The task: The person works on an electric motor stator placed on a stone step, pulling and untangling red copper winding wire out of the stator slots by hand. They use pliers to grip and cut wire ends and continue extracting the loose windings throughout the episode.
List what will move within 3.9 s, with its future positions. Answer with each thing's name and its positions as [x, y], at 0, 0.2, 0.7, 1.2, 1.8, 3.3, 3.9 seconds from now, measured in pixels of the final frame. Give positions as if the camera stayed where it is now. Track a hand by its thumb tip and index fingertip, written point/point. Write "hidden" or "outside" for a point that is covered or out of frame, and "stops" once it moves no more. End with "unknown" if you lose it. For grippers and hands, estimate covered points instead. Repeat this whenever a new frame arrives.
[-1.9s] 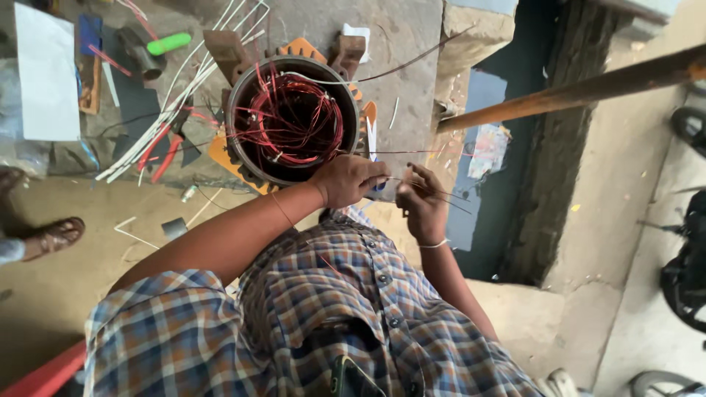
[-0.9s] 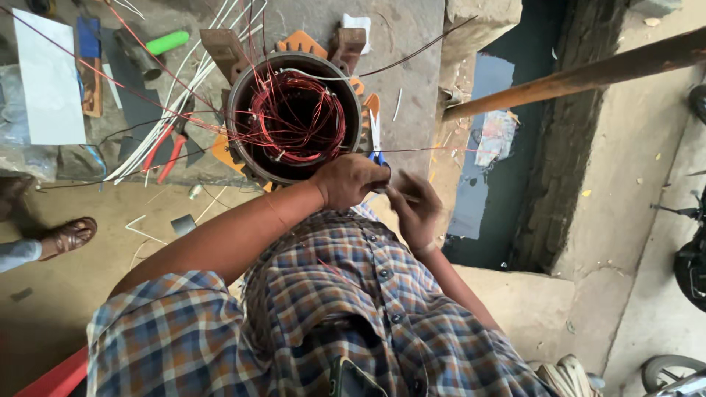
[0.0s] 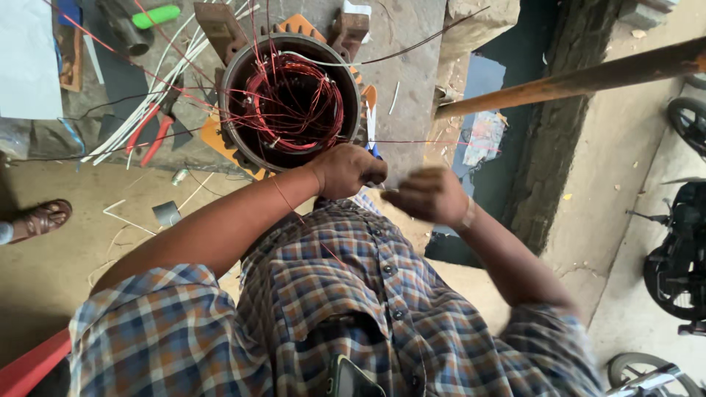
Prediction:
copper lead wire strands with white sleeve: [390, 189] [393, 175] [399, 175] [397, 176] [402, 177] [394, 182] [400, 174]
left hand: [376, 179]/[379, 177] [383, 170]/[380, 169] [381, 167]/[380, 163] [378, 169]/[385, 165] [382, 168]/[380, 165] [375, 170]/[382, 175] [378, 162]/[386, 163]
right hand: [395, 199]/[393, 192] [431, 190]/[436, 184] [386, 192]/[389, 171] [401, 188]/[402, 170] [392, 185]/[407, 164] [414, 201]/[420, 191] [384, 189]/[386, 175]

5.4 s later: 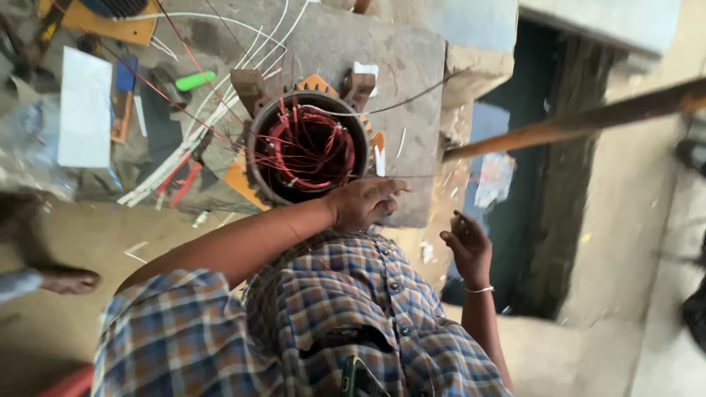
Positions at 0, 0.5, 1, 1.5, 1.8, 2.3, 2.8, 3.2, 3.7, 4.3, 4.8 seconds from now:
copper lead wire strands with white sleeve: [384, 108] [368, 111] [389, 115] [380, 122] [385, 129] [377, 119] [379, 128] [384, 130] [380, 124] [394, 111] [387, 109]
left hand: [393, 203]/[399, 193] [357, 114]/[366, 106] [359, 119]/[366, 115] [363, 125]/[368, 117] [353, 121]/[368, 118] [356, 120]/[369, 116] [359, 122]/[371, 120] [357, 120]/[371, 118] [356, 120]/[367, 121] [369, 117]/[371, 113] [365, 114]/[364, 111]
right hand: [444, 235]/[454, 216] [431, 152]/[431, 132] [381, 120]/[381, 100] [367, 126]/[366, 105] [383, 134]/[384, 113] [374, 131]/[372, 114] [383, 138]/[376, 129] [382, 137]/[380, 116] [385, 136]/[384, 119] [390, 135]/[387, 110] [379, 123]/[372, 112]

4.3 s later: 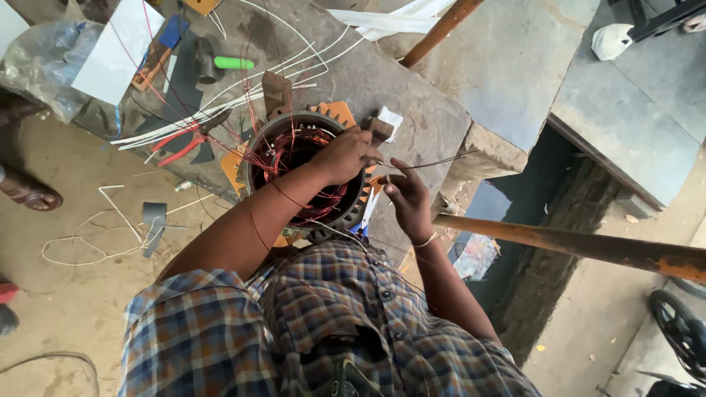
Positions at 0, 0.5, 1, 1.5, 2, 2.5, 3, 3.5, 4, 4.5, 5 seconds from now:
copper lead wire strands with white sleeve: [399, 167] [395, 162] [394, 168] [390, 169] [388, 158] [387, 160] [395, 172] [380, 159] [382, 163] [386, 175] [387, 175]
right hand: [387, 187]/[393, 163] [381, 173]/[379, 159] [397, 178]/[400, 163] [384, 183]/[389, 157] [382, 177]/[384, 163] [386, 172]/[382, 161] [413, 170]/[409, 166] [377, 172]/[369, 162] [385, 178]/[377, 170] [388, 186]/[373, 185] [378, 183]/[390, 157]

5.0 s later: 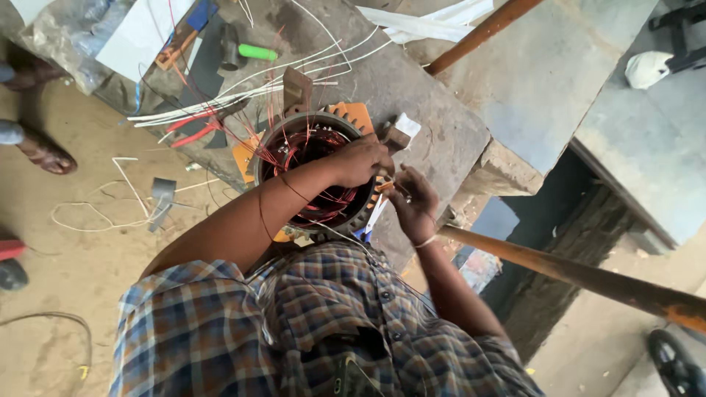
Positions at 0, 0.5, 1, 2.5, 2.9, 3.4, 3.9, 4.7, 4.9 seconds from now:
copper lead wire strands with white sleeve: [397, 185] [394, 185] [395, 186] [400, 184] [397, 166] [404, 170] [401, 167] [401, 182] [401, 182]
right hand: [387, 192]/[402, 167] [390, 190]/[405, 172] [390, 194]/[397, 181] [404, 204]/[408, 181] [392, 191]/[388, 169] [401, 185]/[403, 177] [395, 188]/[400, 177] [385, 176]/[408, 161] [388, 171]/[404, 161]

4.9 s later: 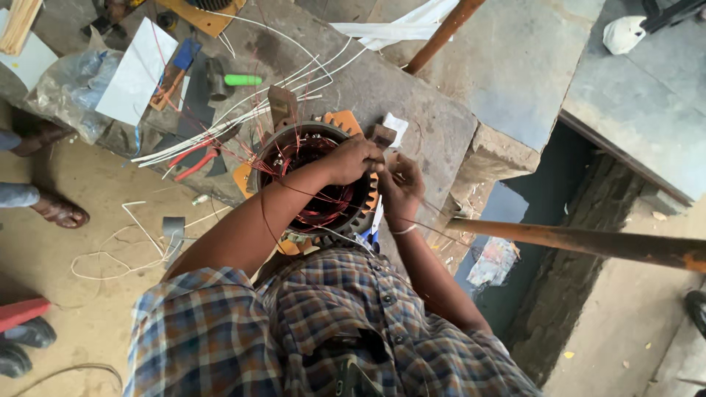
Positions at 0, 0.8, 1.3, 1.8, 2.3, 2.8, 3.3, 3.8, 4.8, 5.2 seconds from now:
copper lead wire strands with white sleeve: [397, 179] [388, 185] [405, 180] [396, 174] [402, 170] [406, 179] [396, 181] [401, 181] [395, 164] [404, 173]
right hand: [383, 169]/[396, 158] [393, 200]/[380, 191] [431, 185]/[425, 176] [379, 187]/[382, 174] [398, 181]/[406, 167] [409, 193]/[412, 181] [383, 182]/[399, 158] [413, 194]/[418, 182] [386, 179]/[386, 164] [405, 184]/[400, 177]

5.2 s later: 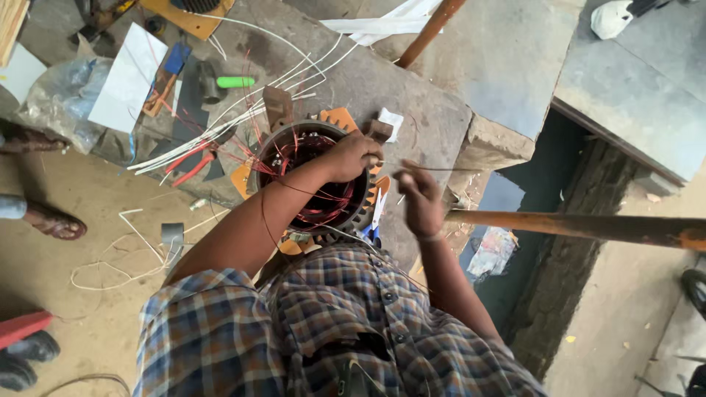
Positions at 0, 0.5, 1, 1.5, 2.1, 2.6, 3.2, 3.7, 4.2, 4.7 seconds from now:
copper lead wire strands with white sleeve: [402, 168] [398, 172] [396, 172] [384, 169] [381, 178] [389, 176] [385, 169] [386, 169] [395, 172] [400, 183]
right hand: [403, 179]/[398, 172] [384, 173]/[395, 152] [387, 170]/[399, 145] [378, 179]/[380, 173] [396, 194]/[384, 186] [388, 194]/[389, 178] [382, 192]/[383, 165] [383, 174]/[383, 159] [386, 179]/[397, 159] [413, 211]/[419, 193]

